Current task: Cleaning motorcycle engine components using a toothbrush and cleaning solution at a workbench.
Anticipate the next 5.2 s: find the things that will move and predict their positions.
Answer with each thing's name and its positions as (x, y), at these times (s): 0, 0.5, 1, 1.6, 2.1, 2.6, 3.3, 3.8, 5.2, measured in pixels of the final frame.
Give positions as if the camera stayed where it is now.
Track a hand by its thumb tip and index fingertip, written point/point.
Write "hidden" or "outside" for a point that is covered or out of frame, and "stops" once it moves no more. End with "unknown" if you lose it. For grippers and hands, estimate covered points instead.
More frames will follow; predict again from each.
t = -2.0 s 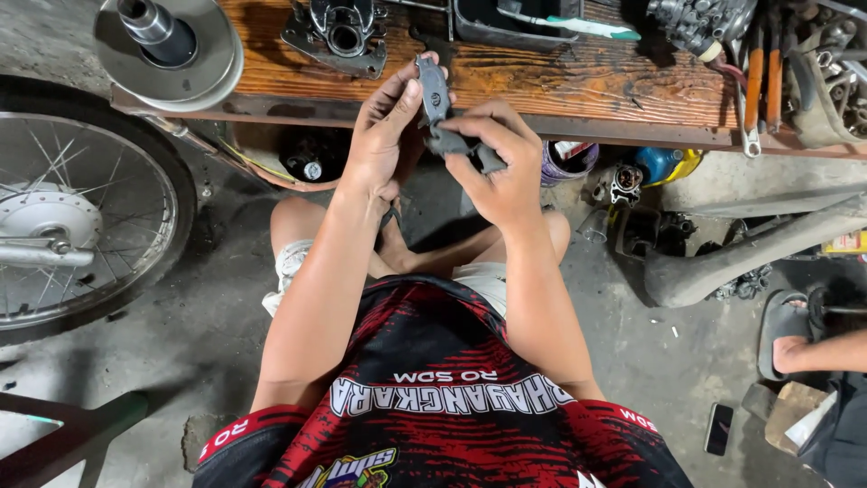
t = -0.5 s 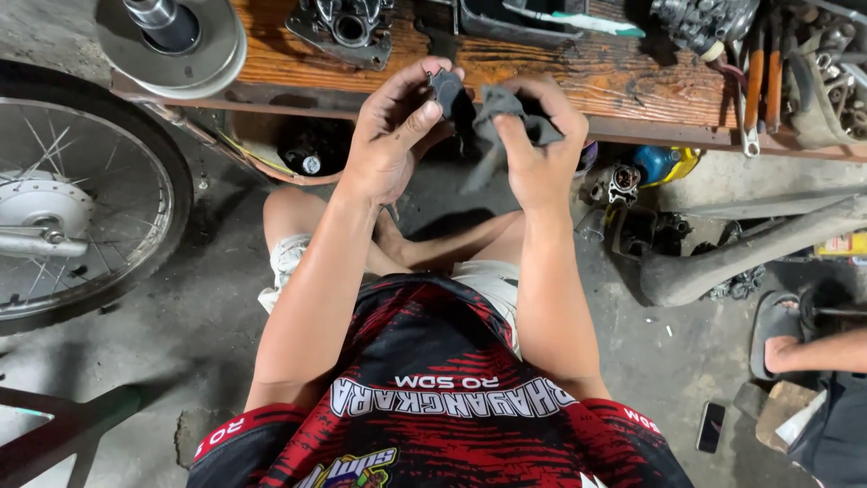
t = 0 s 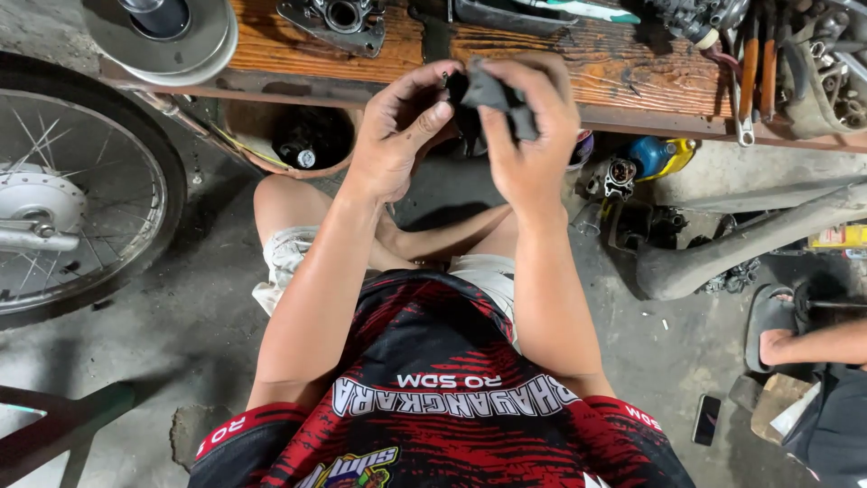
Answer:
short dark brake pad: (451, 89) (428, 79) (440, 80) (427, 72) (440, 88) (428, 86) (425, 79) (417, 94) (314, 91)
dark grey rag: (493, 103) (478, 152) (476, 133) (466, 144) (462, 135) (460, 118) (436, 101) (432, 143) outside
left hand: (450, 113)/(451, 70) (411, 89)/(409, 42) (422, 96)/(418, 47) (437, 92)/(409, 44) (426, 109)/(431, 69) (418, 106)/(419, 58) (415, 113)/(410, 69) (404, 111)/(405, 75) (302, 113)/(271, 63)
right hand: (481, 104)/(484, 67) (471, 165)/(458, 136) (472, 143)/(483, 110) (457, 154)/(453, 130) (448, 151)/(449, 114) (453, 112)/(457, 81) (420, 111)/(427, 85) (439, 160)/(429, 145) outside

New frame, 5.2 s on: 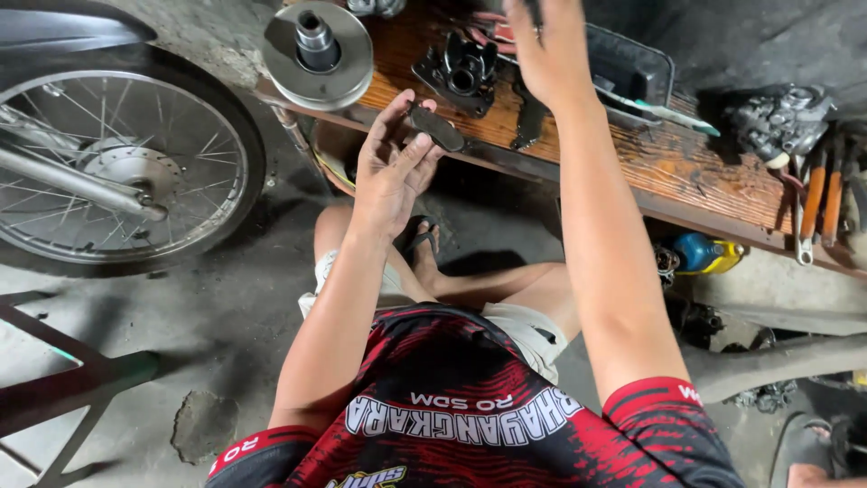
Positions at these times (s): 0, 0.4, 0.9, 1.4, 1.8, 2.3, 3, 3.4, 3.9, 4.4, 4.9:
short dark brake pad: (436, 129) (443, 123) (477, 128) (474, 98) (466, 88) (468, 86) (481, 82) (481, 83) (478, 86) hidden hidden
dark grey rag: (531, 11) (496, 21) (496, 21) (496, 21) (496, 21) (496, 21) (496, 21) (496, 21) (496, 21) hidden hidden
left hand: (423, 144)/(408, 98) (432, 140)/(416, 95) (468, 141)/(455, 98) (465, 106)/(406, 41) (479, 113)/(427, 31) (476, 111)/(427, 31) (471, 94)/(436, 36) (471, 95)/(442, 41) (465, 90)/(441, 41) (465, 87)/(444, 39) (464, 82)/(442, 42)
right hand: (504, 14)/outside (529, 52)/(527, 51) (518, 135)/(504, 143) (509, 106)/(503, 116) (501, 89)/(499, 104) (497, 86)/(500, 93) (508, 85)/(502, 82) (505, 89)/(500, 82) (505, 100)/(499, 88) (504, 100)/(503, 84) (527, 130)/(550, 126)

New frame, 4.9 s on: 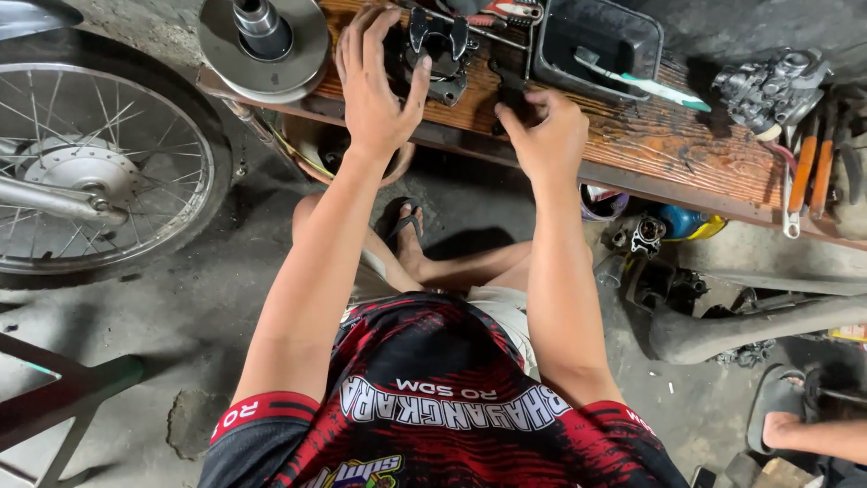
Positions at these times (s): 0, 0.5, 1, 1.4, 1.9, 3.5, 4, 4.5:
dark grey rag: hidden hidden hidden hidden hidden outside (524, 97) (510, 146)
long brake pad with eyelet: (512, 99) (511, 94) (511, 89) (521, 87) (526, 71) (495, 69) (495, 107) (494, 141)
left hand: (427, 59)/(398, 14) (426, 61)/(399, 23) (427, 62)/(402, 27) (428, 63)/(405, 28) (468, 97)/(454, 70) (478, 89)/(474, 43) (478, 115)/(494, 94) (440, 123)/(504, 99)
right hand: (503, 107)/(528, 100) (506, 114)/(527, 105) (514, 116)/(530, 107) (520, 103)/(529, 97) (535, 97)/(545, 89) outside (504, 113)/(525, 60) (497, 188)/(486, 190)

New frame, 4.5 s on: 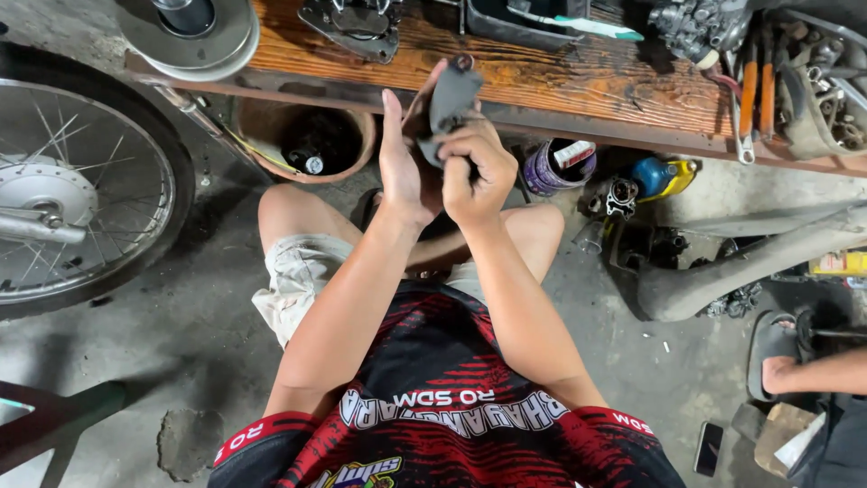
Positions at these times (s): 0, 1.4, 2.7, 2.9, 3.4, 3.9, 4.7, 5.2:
dark grey rag: (454, 106) (483, 151) (506, 143) (516, 140) (531, 119) (487, 127) (501, 112) (461, 96)
long brake pad with eyelet: (444, 108) (448, 119) (454, 118) (458, 123) (455, 122) (451, 87) (441, 116) (441, 112)
left hand: (388, 97)/(447, 65) (366, 94)/(445, 59) (423, 101)/(447, 70) (451, 112)/(450, 68) (435, 98)/(427, 55) (457, 101)/(445, 53) (417, 86)/(456, 50) (423, 108)/(470, 91)
right hand: (454, 156)/(443, 158) (497, 149)/(486, 144) (549, 114)/(529, 144) (564, 106)/(545, 133) (560, 116)/(561, 113) (480, 135)/(488, 112) (524, 115)/(537, 83) (464, 104)/(464, 75)

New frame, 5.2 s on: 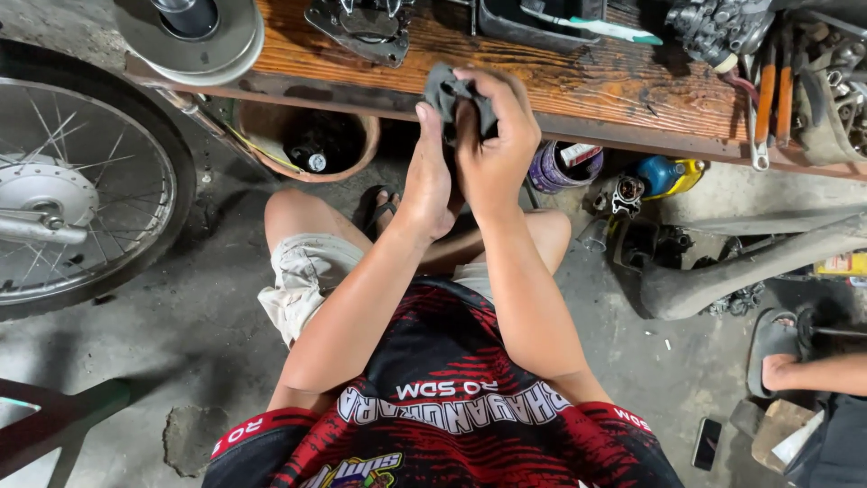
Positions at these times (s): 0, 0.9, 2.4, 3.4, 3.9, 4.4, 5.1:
dark grey rag: (459, 99) (464, 118) (460, 92) (447, 141) (479, 71) (451, 138) (502, 108)
long brake pad with eyelet: (439, 115) (441, 106) hidden (425, 80) (439, 78) (428, 76) (458, 103)
left hand: (420, 111)/(469, 92) (417, 94)/(455, 47) (415, 86)/(457, 54) (387, 49)/(425, 1) (411, 47)/(458, 7) (387, 42)/outside (408, 67)/(464, 34)
right hand: (462, 107)/(461, 78) (449, 129)/(453, 114) (446, 94)/(455, 73) (440, 163)/(438, 155) (467, 81)/(472, 52) (435, 139)/(442, 120) (495, 113)/(502, 83)

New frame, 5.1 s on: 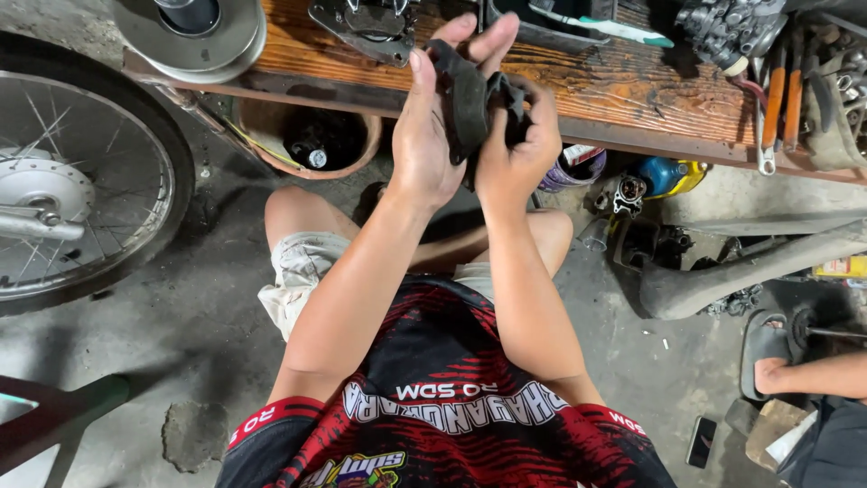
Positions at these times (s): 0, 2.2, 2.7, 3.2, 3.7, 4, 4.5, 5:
long brake pad with eyelet: (463, 100) (308, 120) (301, 117) (322, 113) (346, 117) (354, 102) (345, 85) (318, 55)
left hand: (413, 62)/(472, 29) (255, 90)/(284, 59) (247, 87)/(273, 56) (266, 81)/(314, 52) (302, 88)/(337, 71) (315, 78)/(345, 66) (329, 68)/(318, 51) (299, 35)/(281, 26)
right hand: (499, 111)/(507, 80) (428, 8)/outside unknown

